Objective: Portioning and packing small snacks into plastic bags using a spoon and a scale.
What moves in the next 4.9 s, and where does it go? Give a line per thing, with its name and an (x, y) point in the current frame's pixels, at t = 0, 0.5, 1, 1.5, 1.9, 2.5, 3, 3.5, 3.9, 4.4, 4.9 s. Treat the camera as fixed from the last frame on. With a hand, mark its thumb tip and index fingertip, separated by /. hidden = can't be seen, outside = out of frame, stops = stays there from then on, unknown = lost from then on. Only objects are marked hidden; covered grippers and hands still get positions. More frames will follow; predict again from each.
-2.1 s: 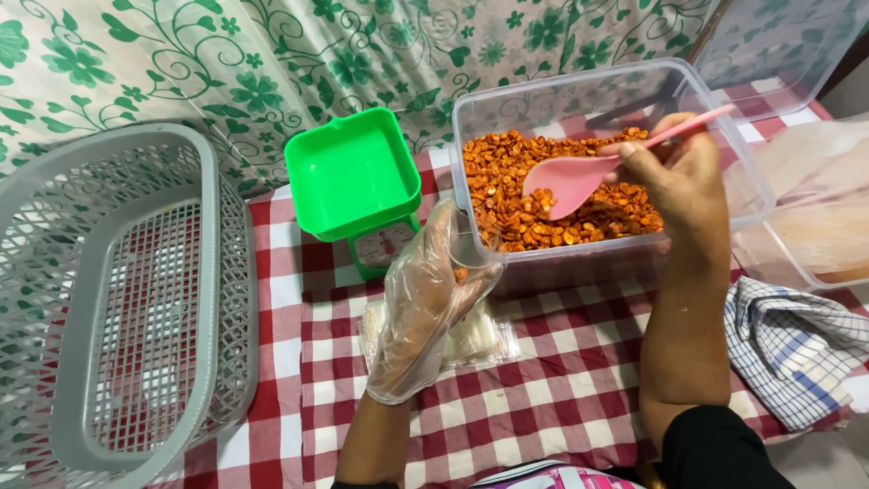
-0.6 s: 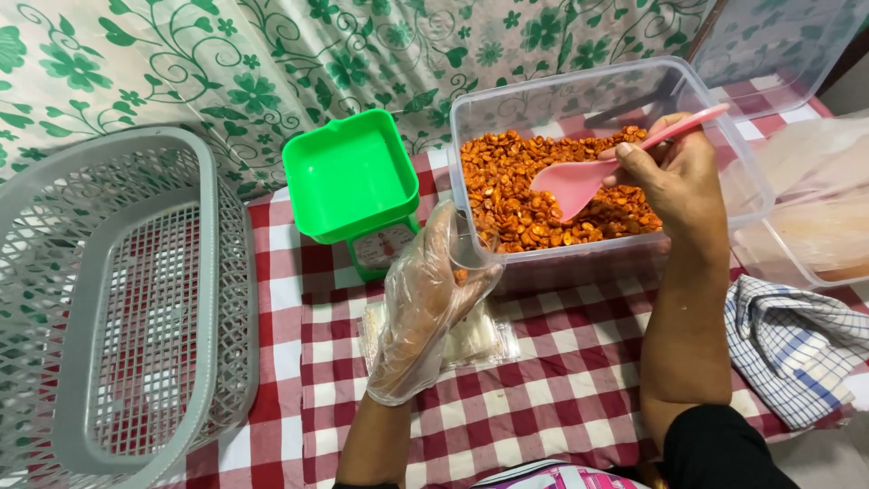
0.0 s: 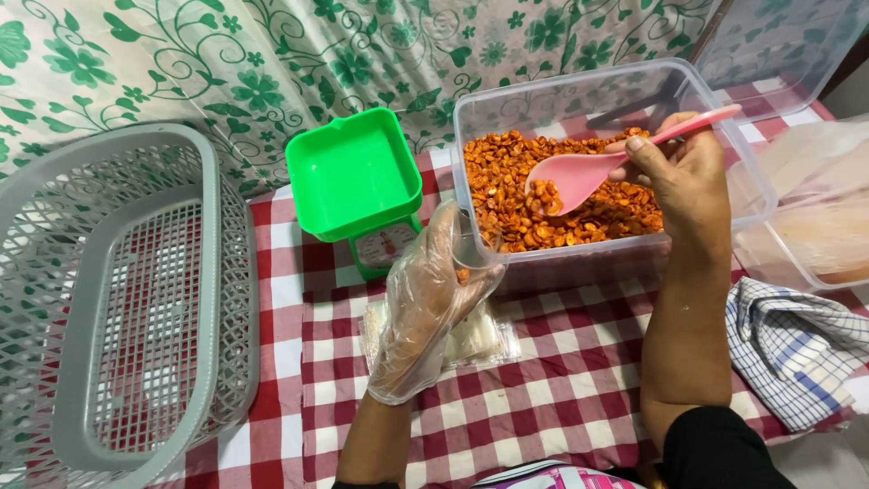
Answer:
pink plastic spoon: (603, 164) (607, 158) (569, 195) (568, 231) (594, 198) (559, 225) stops
blue and white checked cloth: (794, 348) (794, 348) (794, 348) (794, 348) (794, 348) (794, 348) (794, 348) (768, 347) (772, 329) (595, 382) (435, 448)
small clear plastic snack bag: (470, 255) (472, 255) (474, 255) (476, 256) (467, 264) (387, 270) (382, 283) (394, 292) (382, 296) (316, 313) (279, 321)
left hand: (499, 259)/(453, 204) (497, 261)/(452, 203) (499, 265)/(453, 200) (513, 262)/(472, 202) (508, 268)/(463, 196) (435, 269)/(353, 213) (427, 271)/(354, 223) (443, 284)/(360, 232) (426, 288)/(356, 239) (373, 285)/(258, 255) (408, 262)/(298, 206)
right hand: (635, 139)/(654, 136) (649, 128)/(667, 137) (602, 180)/(632, 176) (566, 240)/(613, 235) (584, 201)/(598, 206) (569, 261)/(551, 234) (627, 258)/(630, 230) (820, 314)/(817, 318) (725, 359)/(760, 330) (629, 380)/(596, 346) (381, 426)/(385, 419)

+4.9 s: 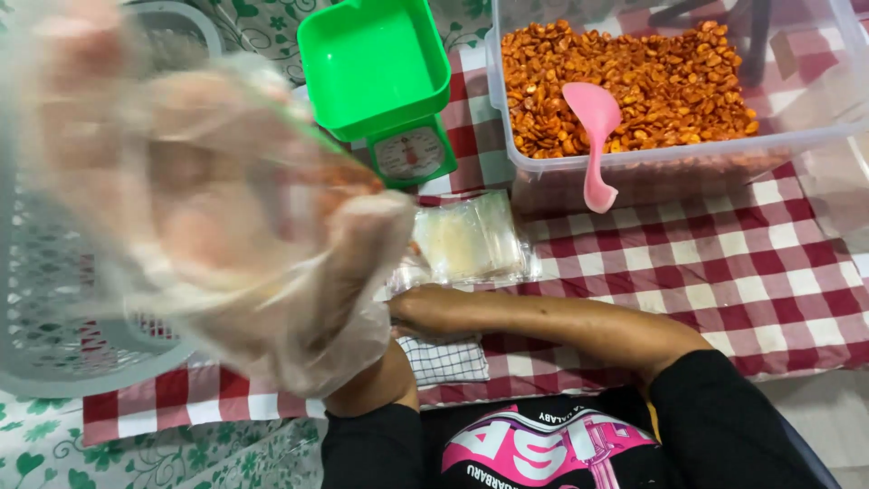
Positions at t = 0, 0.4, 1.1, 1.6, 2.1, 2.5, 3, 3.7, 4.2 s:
pink plastic spoon: (596, 132) (596, 132) (574, 127) (699, 56) (691, 49) (666, 54) (665, 55) (634, 77) (605, 131)
blue and white checked cloth: (441, 356) (448, 334) stops
small clear plastic snack bag: (258, 190) (381, 163) (495, 143) (492, 153) (505, 149) (504, 149) (507, 148) (513, 146) (515, 142)
left hand: (413, 138)/(268, 35) (450, 169)/(347, 68) (527, 162)/(485, 71) (507, 177)/(495, 106) (536, 167)/(506, 99) (536, 167)/(507, 99) (531, 166)/(507, 99) (539, 172)/(496, 85) (546, 169)/(511, 86)
right hand: (390, 333)/(394, 327) (513, 340)/(501, 321) (570, 182)/(558, 140) (741, 24)/(746, 24) (715, 12)/(721, 15) (700, 16)/(699, 20) (710, 9)/(700, 20) (683, 50)/(687, 52) (608, 146)/(619, 153)

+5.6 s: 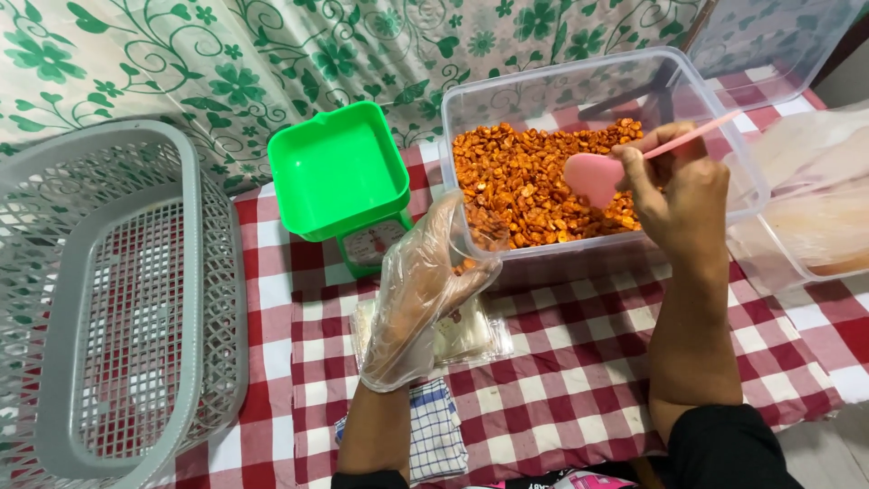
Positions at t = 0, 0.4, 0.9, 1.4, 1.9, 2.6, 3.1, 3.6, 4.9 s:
pink plastic spoon: (619, 167) (625, 161) (605, 163) (606, 158) (606, 156) (580, 192) (555, 228) (585, 159) (592, 166)
right hand: (622, 148)/(636, 147) (644, 136)/(648, 139) (623, 134)/(627, 137) (633, 128)/(634, 135) (641, 120)/(640, 132) (610, 186)/(624, 183) (556, 236)/(564, 250) (582, 151)/(597, 149) (612, 141)/(614, 148)

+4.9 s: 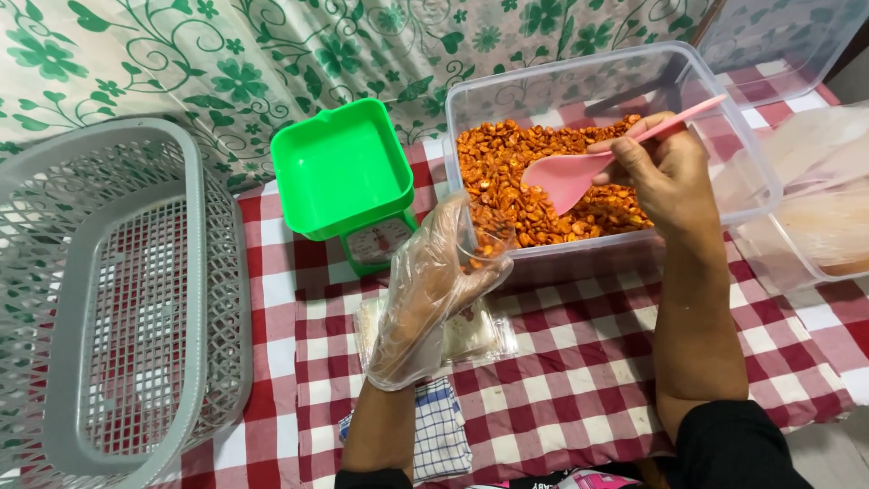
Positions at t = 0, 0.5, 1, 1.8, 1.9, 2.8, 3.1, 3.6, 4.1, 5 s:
pink plastic spoon: (597, 163) (602, 160) (629, 143) (592, 205) (592, 209) (621, 153) (611, 170) (606, 171) (603, 160) (594, 168)
right hand: (619, 138)/(621, 144) (632, 134)/(629, 139) (677, 111)/(676, 124) (616, 211)/(627, 202) (610, 221)/(623, 207) (619, 151)/(627, 144) (610, 163)/(622, 151) (607, 162)/(613, 154) (635, 125)/(636, 135) (616, 137)/(611, 154)

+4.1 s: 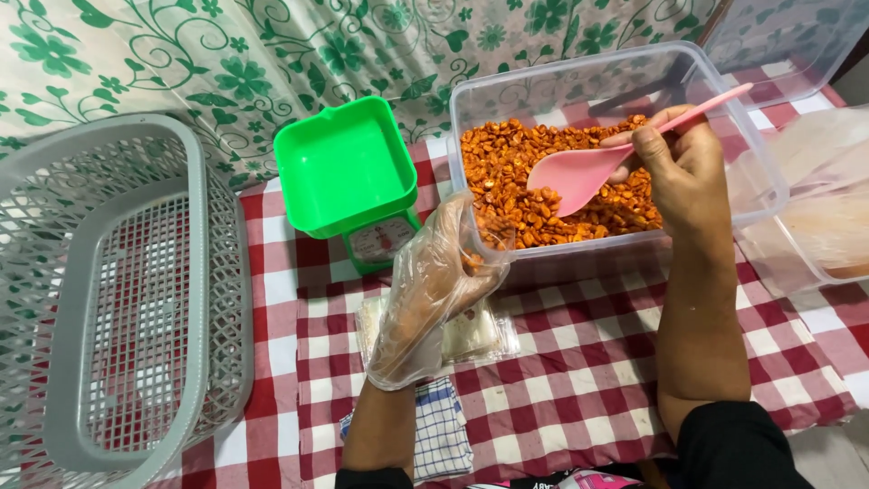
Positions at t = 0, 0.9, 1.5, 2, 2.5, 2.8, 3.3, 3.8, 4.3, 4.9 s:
pink plastic spoon: (608, 160) (599, 168) (610, 152) (583, 199) (665, 171) (660, 168) (616, 170) (616, 165) (620, 162) (614, 165)
right hand: (641, 125)/(641, 135) (621, 137)/(617, 153) (651, 120)/(644, 133) (610, 199)/(616, 193) (678, 167)/(692, 159) (673, 139)/(674, 141) (632, 143)/(631, 146) (635, 134)/(637, 146) (648, 130)/(650, 138) (665, 134)/(660, 138)

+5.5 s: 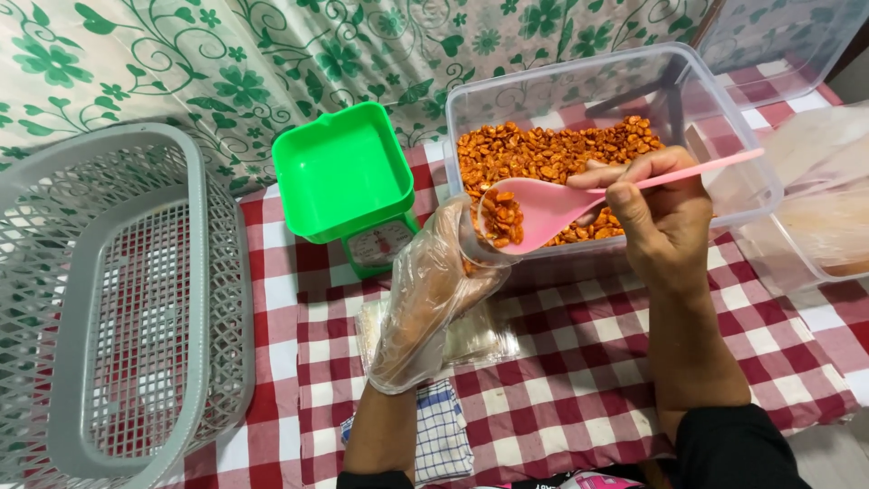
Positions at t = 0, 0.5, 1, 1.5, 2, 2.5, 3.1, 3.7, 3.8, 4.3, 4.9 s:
pink plastic spoon: (587, 198) (579, 223) (623, 190) (593, 167) (609, 169) (612, 171) (615, 159) (601, 177) (586, 190) (566, 248) (612, 170)
small clear plastic snack bag: (481, 249) (484, 249) (486, 243) (485, 242) (483, 244) (483, 243) (482, 244) (483, 246) (483, 246) (471, 249) (462, 250)
left hand: (504, 257)/(469, 199) (503, 258)/(475, 196) (506, 256)/(470, 202) (500, 257)/(468, 200) (495, 259)/(469, 204) (497, 257)/(468, 203) (497, 261)/(470, 206) (504, 259)/(467, 200) (502, 257)/(469, 200) (464, 204)/(456, 246) (458, 195)/(456, 204)
right hand: (616, 183)/(625, 179) (587, 230)/(605, 226) (641, 195)/(647, 182) (592, 169)/(595, 164) (621, 151)/(625, 156) (631, 144)/(635, 147) (651, 122)/(648, 134) (647, 153)/(640, 160) (625, 174)/(626, 177) (573, 267)/(583, 257) (627, 143)/(633, 148)

